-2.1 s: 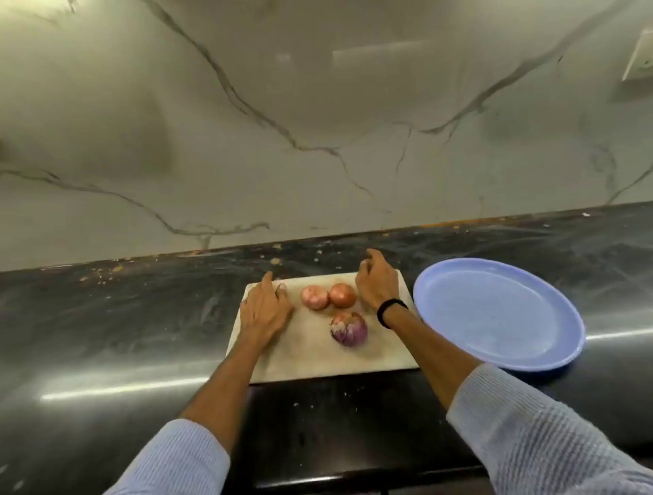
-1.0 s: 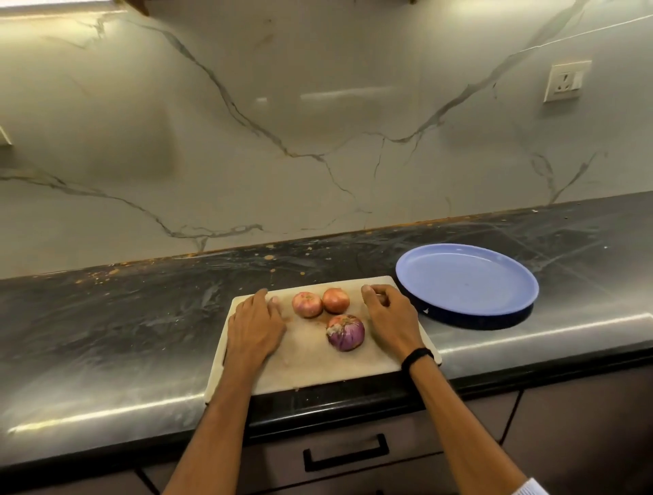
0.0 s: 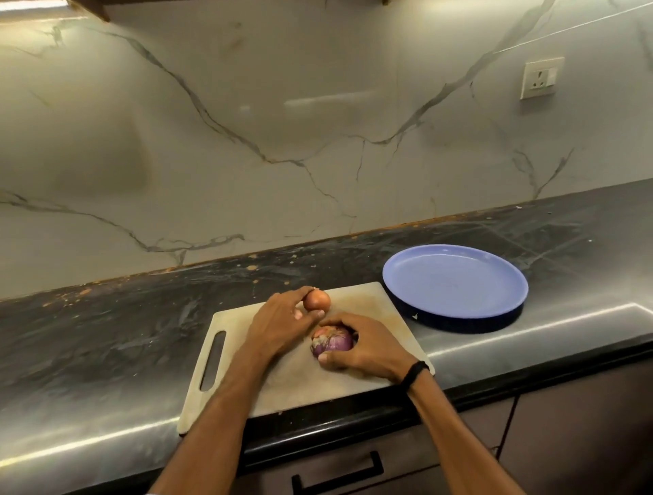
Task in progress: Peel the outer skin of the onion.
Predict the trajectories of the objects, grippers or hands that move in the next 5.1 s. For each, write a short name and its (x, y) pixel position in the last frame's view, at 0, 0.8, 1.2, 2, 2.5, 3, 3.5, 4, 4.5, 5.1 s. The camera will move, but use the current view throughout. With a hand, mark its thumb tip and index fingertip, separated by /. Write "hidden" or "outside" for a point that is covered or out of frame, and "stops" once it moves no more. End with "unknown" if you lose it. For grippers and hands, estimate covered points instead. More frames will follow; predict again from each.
large purple onion: (332, 343) (345, 321) (350, 316) (336, 295) (326, 308) (325, 312) (322, 304) (321, 306) (320, 305) (317, 301)
small pinkish onion: (298, 309) hidden hidden (251, 322) stops
small orange onion: (317, 301) (287, 303) (285, 303) (275, 299) stops
left hand: (322, 310)/(312, 285) (295, 307)/(266, 290) (293, 308)/(264, 290) (341, 328)/(322, 280) (334, 325)/(321, 289) (336, 332)/(317, 287) (322, 315)/(312, 285) (328, 317)/(312, 288) (324, 312)/(313, 283) (318, 311)/(312, 285)
right hand: (316, 357)/(319, 323) (323, 330)/(343, 301) (329, 326)/(345, 299) (330, 294)/(332, 283) (325, 304)/(328, 289) (329, 302)/(328, 291) (331, 300)/(334, 287) (330, 299)/(328, 291) (319, 293)/(322, 282) (332, 288)/(325, 291)

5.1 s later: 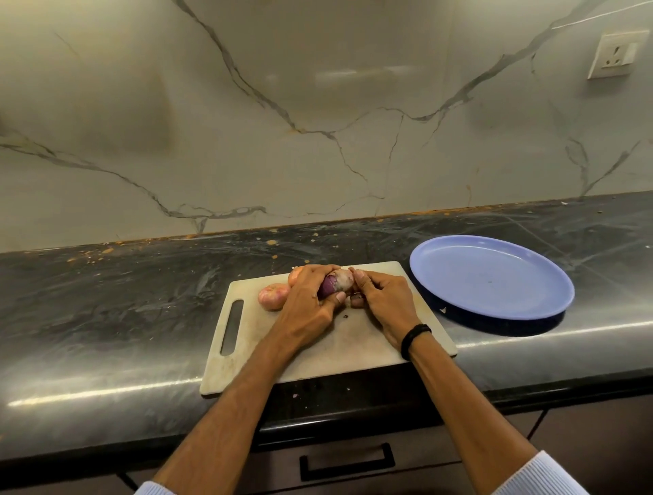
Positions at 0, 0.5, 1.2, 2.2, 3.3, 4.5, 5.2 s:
left hand: (340, 294)/(335, 267) (336, 291)/(324, 259) (342, 296)/(333, 263) (338, 294)/(330, 262) (347, 296)/(326, 256) (339, 291)/(334, 256) (342, 297)/(334, 261)
right hand: (356, 272)/(348, 274) (375, 269)/(371, 269) (342, 283)/(347, 264) (377, 269)/(373, 267) (351, 277)/(349, 264) (350, 277)/(348, 272) (350, 280)/(348, 277)

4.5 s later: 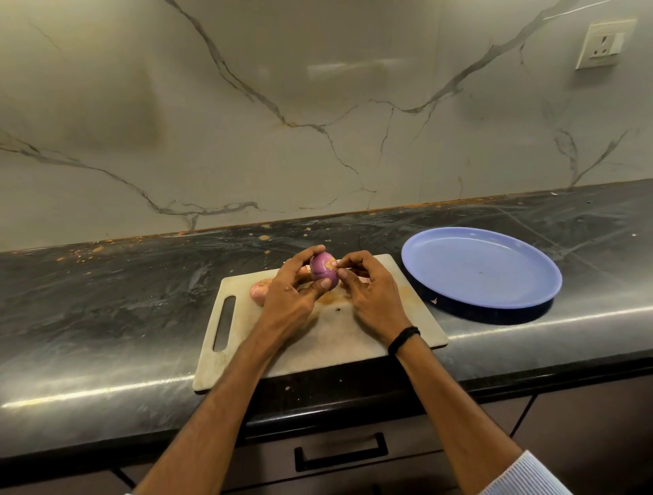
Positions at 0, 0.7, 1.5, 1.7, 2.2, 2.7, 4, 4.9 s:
large purple onion: (323, 269) (323, 275) (326, 278) (326, 275) (327, 279) (328, 283) (319, 274) (319, 272)
left hand: (330, 284)/(325, 249) (334, 290)/(326, 255) (334, 291)/(326, 257) (334, 288)/(324, 255) (336, 291)/(328, 259) (329, 291)/(330, 261) (316, 271)/(318, 255) (318, 278)/(319, 252)

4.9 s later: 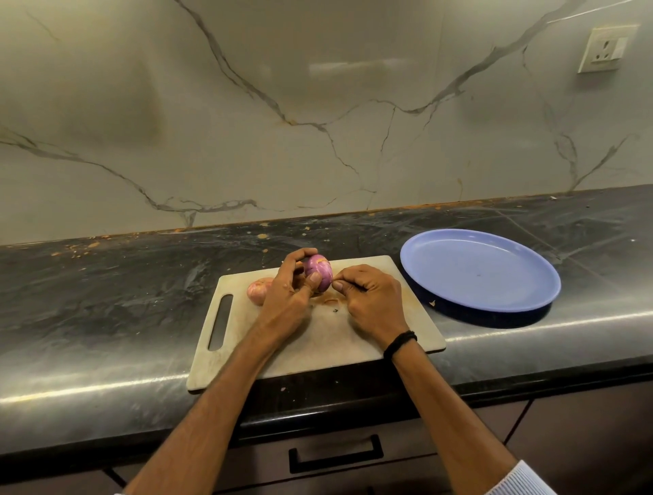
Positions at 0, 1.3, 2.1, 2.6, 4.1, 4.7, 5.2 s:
large purple onion: (317, 272) (325, 275) (321, 273) (326, 276) (328, 282) (327, 279) (326, 271)
left hand: (316, 278)/(318, 252) (335, 295)/(326, 252) (336, 296)/(320, 254) (329, 291)/(323, 256) (328, 298)/(332, 265) (327, 293)/(325, 259) (323, 287)/(320, 252)
right hand: (339, 282)/(336, 275) (345, 281)/(342, 279) (359, 268)/(361, 251) (344, 275)/(344, 263) (336, 288)/(344, 284) (336, 284)/(342, 278) (356, 273)/(362, 275)

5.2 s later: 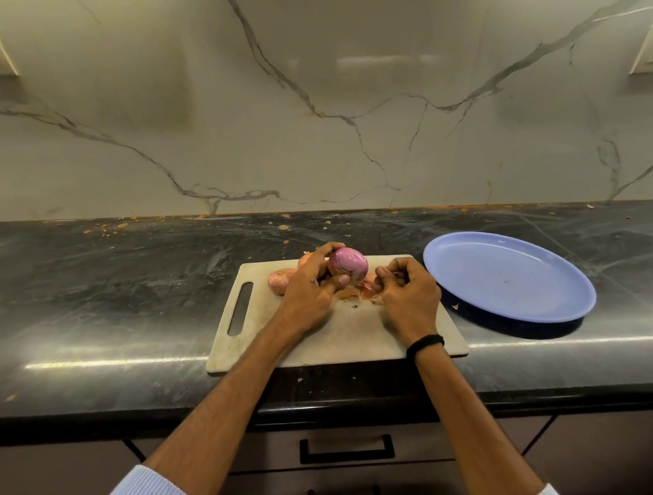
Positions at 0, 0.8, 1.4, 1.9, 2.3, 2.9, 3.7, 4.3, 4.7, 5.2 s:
large purple onion: (348, 265) (346, 271) (350, 276) (353, 281) (348, 277) (341, 264) (347, 277) (346, 280) (343, 274) (341, 278)
left hand: (344, 281)/(344, 247) (357, 289)/(343, 256) (366, 294)/(342, 263) (367, 300)/(346, 269) (361, 293)/(341, 263) (345, 268)/(341, 247) (345, 268)/(355, 260) (345, 270)/(353, 262) (331, 261)/(344, 261) (326, 260)/(342, 267)
right hand: (379, 270)/(385, 273) (362, 271)/(362, 255) (373, 268)/(359, 261) (368, 277)/(364, 266) (367, 272)/(363, 259) (360, 273)/(361, 250) (348, 289)/(363, 276) (349, 293)/(364, 290) (348, 283)/(361, 273) (343, 287)/(356, 282)

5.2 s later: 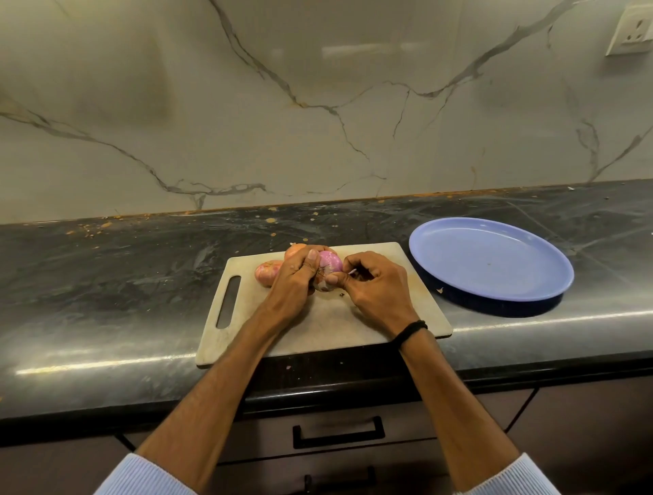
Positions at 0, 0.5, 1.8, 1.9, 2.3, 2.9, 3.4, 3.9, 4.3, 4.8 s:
left hand: (311, 250)/(328, 256) (313, 247)/(324, 244) (332, 260)/(327, 241) (331, 261)/(328, 242) (330, 259)/(325, 243) (319, 250)/(329, 254) (315, 246)/(328, 246) (324, 247)/(328, 241) (325, 251)/(327, 244) (319, 248)/(331, 248)
right hand: (328, 276)/(341, 270) (343, 266)/(349, 272) (347, 268)/(351, 261) (346, 269)/(351, 263) (346, 271)/(346, 262) (351, 258)/(348, 258) (354, 259)/(356, 236) (342, 265)/(341, 253) stops

